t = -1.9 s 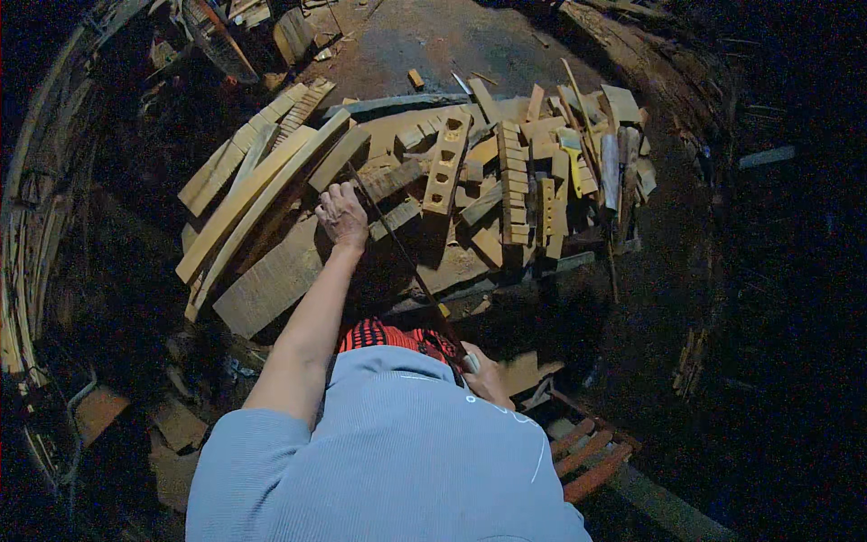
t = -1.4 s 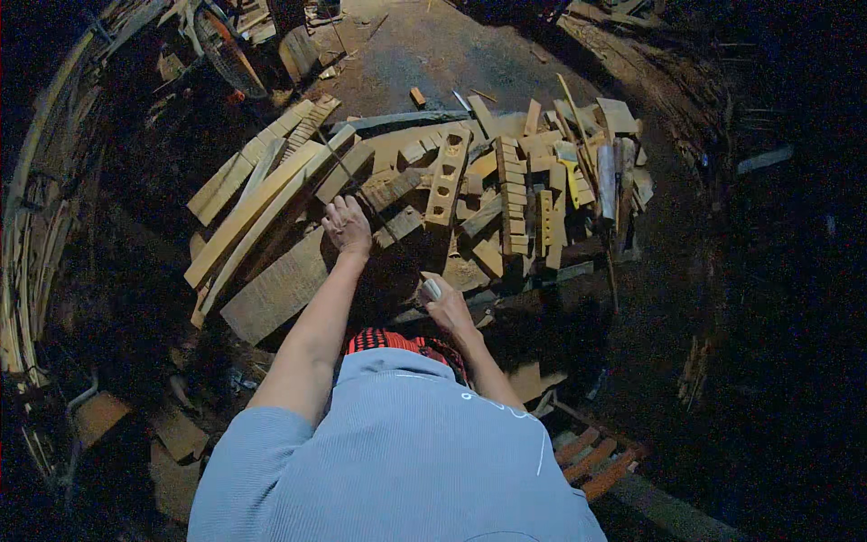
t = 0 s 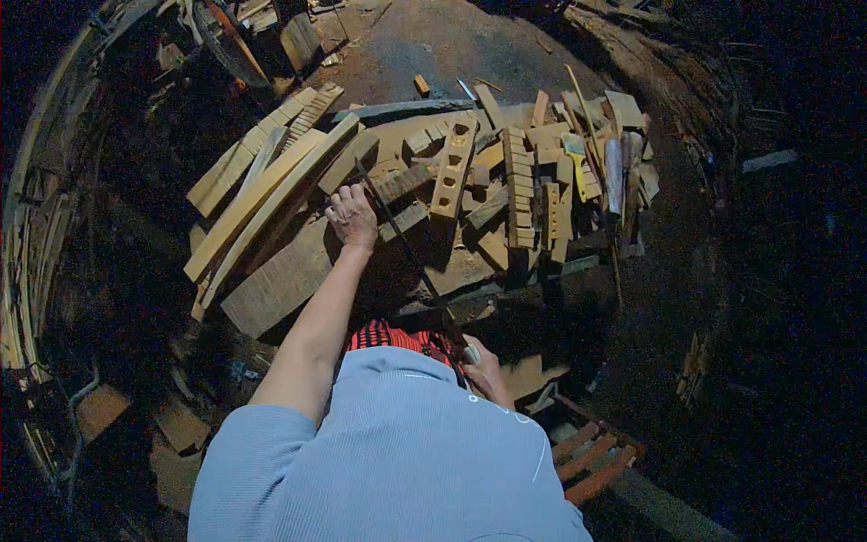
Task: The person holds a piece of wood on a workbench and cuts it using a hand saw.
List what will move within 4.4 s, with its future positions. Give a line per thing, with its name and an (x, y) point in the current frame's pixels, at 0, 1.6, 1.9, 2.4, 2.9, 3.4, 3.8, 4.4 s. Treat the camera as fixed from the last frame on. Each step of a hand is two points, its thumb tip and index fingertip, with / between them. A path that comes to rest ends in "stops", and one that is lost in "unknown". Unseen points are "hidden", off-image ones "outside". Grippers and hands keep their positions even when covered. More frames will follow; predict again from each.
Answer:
hand saw: (412, 257) (419, 224) (411, 273) (410, 274) (399, 251) (383, 232) (396, 246) (400, 251)
right hand: (457, 361)/(461, 333) (466, 345)/(466, 313) (455, 352)/(456, 323) (453, 366)/(456, 335) (450, 354)/(446, 320) (437, 326)/(431, 292) (450, 355)/(447, 319) (452, 365)/(450, 329)

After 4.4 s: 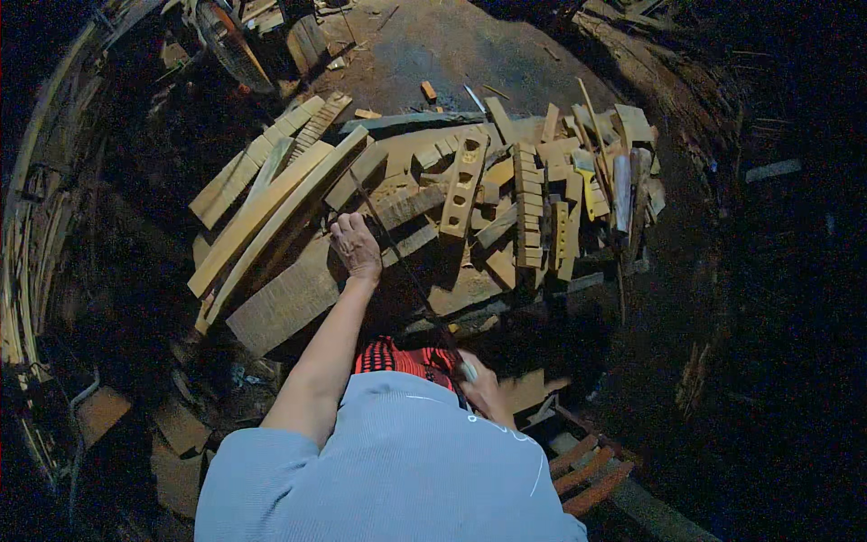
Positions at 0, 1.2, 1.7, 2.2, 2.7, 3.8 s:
hand saw: (408, 270) (408, 270) (395, 250) (390, 246) (422, 290) (412, 266)
right hand: (458, 384)/(456, 349) (454, 371)/(455, 346) (447, 332)/(446, 306) (450, 343)/(448, 320) (466, 384)/(467, 356) (466, 368)/(464, 338)

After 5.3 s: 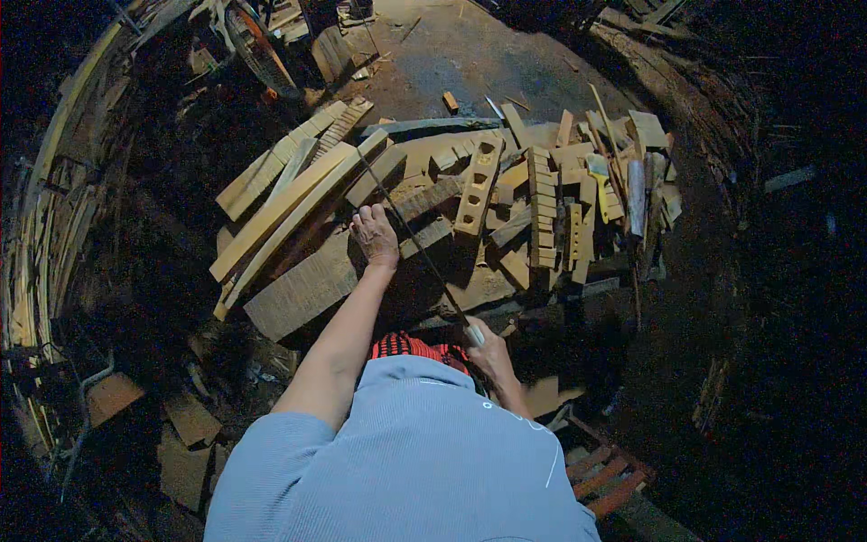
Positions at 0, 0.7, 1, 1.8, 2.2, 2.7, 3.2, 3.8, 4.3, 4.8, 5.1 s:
hand saw: (417, 244) (404, 223) (416, 240) (405, 218) (435, 267) (408, 219) (430, 260) (409, 253) (431, 285) (397, 234) (424, 275)
left hand: (379, 214)/(378, 212) (379, 215)/(377, 210) (380, 214)/(378, 210) (380, 213)/(378, 207) (383, 216)/(381, 211) (381, 213)/(380, 207) (375, 225)/(366, 217) (377, 231)/(376, 225) stops
right hand: (468, 346)/(467, 318) (455, 312)/(451, 285) (468, 344)/(467, 316) (451, 310)/(450, 282) (478, 370)/(481, 342) (457, 316)/(456, 284) (468, 327)/(474, 305) (460, 351)/(461, 322) (473, 385)/(476, 354) (446, 315)/(444, 286) (474, 377)/(473, 349)

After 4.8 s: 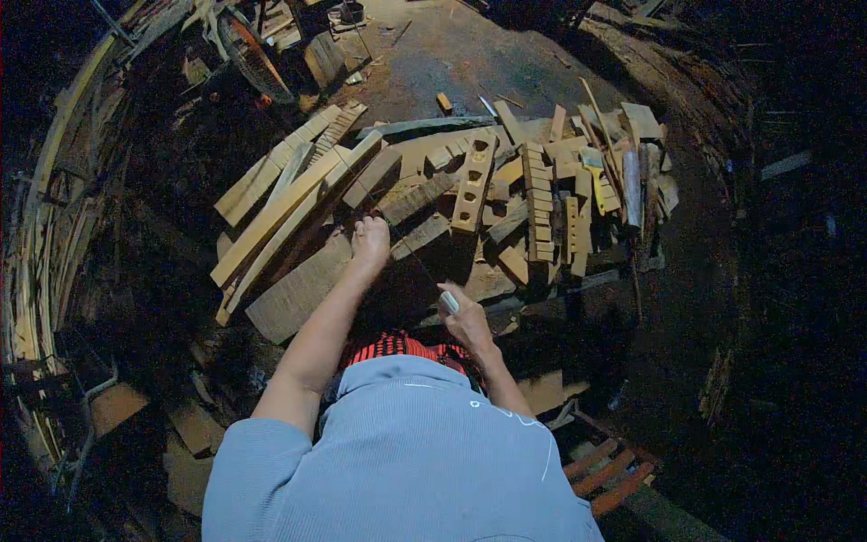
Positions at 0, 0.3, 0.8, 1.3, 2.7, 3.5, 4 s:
hand saw: (394, 233) (423, 273) (410, 250) (404, 246) (431, 279) (439, 293) (383, 210)
right hand: (446, 312)/(443, 284) (476, 373)/(475, 345) (468, 340)/(465, 311) (461, 343)/(460, 311) (481, 367)/(477, 337) (492, 392)/(491, 362) (430, 275)/(428, 255)

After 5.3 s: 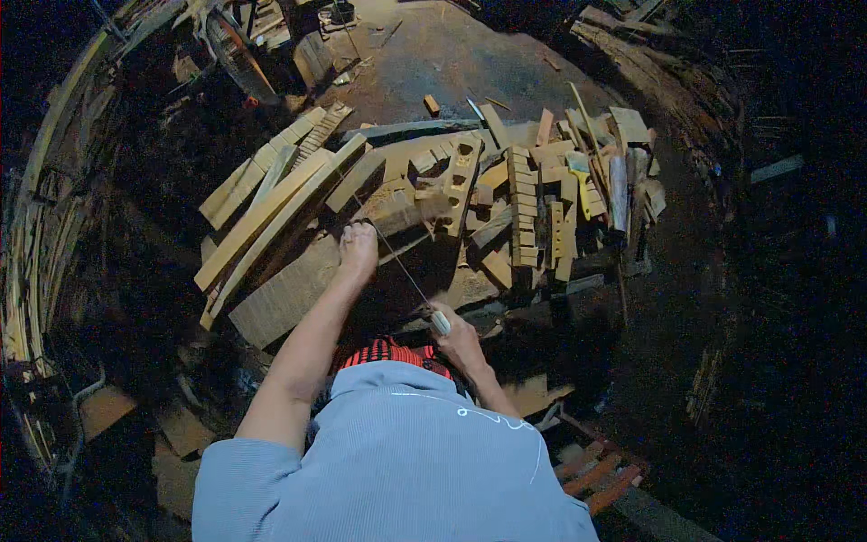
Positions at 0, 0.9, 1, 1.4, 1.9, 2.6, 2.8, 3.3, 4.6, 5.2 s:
hand saw: (390, 249) (380, 233) (379, 229) (375, 222) (371, 218) (403, 270) (376, 226) (410, 267) (384, 248) (387, 253)
right hand: (435, 327)/(434, 304) (422, 316)/(421, 285) (426, 320)/(424, 287) (418, 295)/(416, 269) (417, 290)/(417, 269) (455, 347)/(450, 314) (428, 295)/(421, 266) (461, 352)/(455, 322) (442, 340)/(441, 318) (440, 341)/(435, 313)

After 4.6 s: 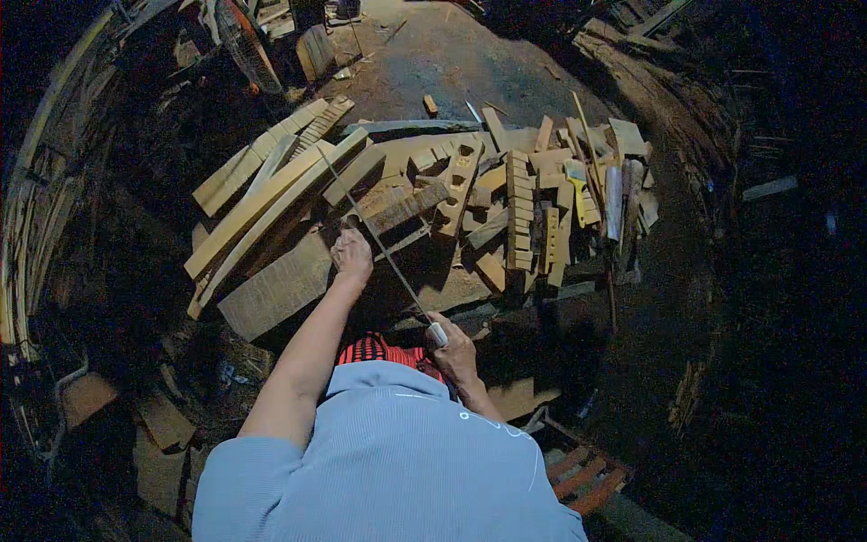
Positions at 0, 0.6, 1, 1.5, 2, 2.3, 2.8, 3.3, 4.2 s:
hand saw: (379, 244) (382, 249) (368, 228) (395, 266) (374, 237) (399, 276) (365, 221) (403, 281) (381, 239)
left hand: (356, 241)/(352, 232) (356, 233)/(345, 229) (356, 230)/(351, 240) (354, 226)/(344, 230) (349, 221)/(350, 237) (353, 219)/(345, 227) (356, 231)/(349, 225) (350, 219)/(346, 226) (351, 241)/(346, 245)
right hand: (434, 339)/(433, 317) (432, 340)/(428, 311) (426, 320)/(419, 292) (438, 357)/(438, 326) (425, 331)/(423, 301) (450, 377)/(446, 344) (415, 302)/(408, 271) (453, 377)/(454, 347) (426, 321)/(428, 298)

